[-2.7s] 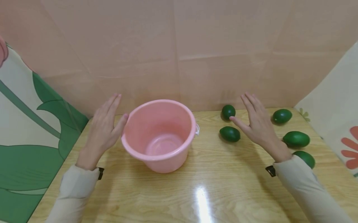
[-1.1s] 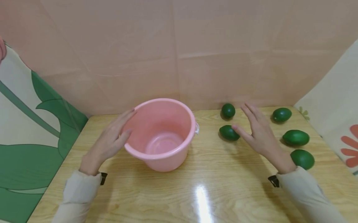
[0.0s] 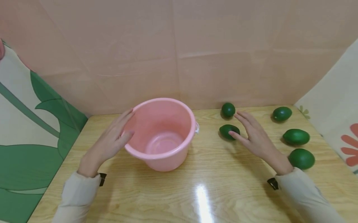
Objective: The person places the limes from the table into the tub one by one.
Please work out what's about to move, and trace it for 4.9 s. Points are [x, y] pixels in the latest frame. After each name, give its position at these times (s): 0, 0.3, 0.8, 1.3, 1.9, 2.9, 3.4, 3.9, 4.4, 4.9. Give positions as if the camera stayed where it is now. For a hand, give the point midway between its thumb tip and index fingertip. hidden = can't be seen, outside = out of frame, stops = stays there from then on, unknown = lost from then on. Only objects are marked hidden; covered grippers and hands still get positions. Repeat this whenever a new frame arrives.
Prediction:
green lime: [229, 132] [229, 132] [229, 132] [229, 132] [230, 131] [231, 133] [230, 132] [228, 131] [228, 126] [225, 118]
right hand: [239, 123] [237, 125] [236, 126] [235, 127] [233, 130] [233, 132] [233, 132] [232, 130] [232, 126] [230, 119]

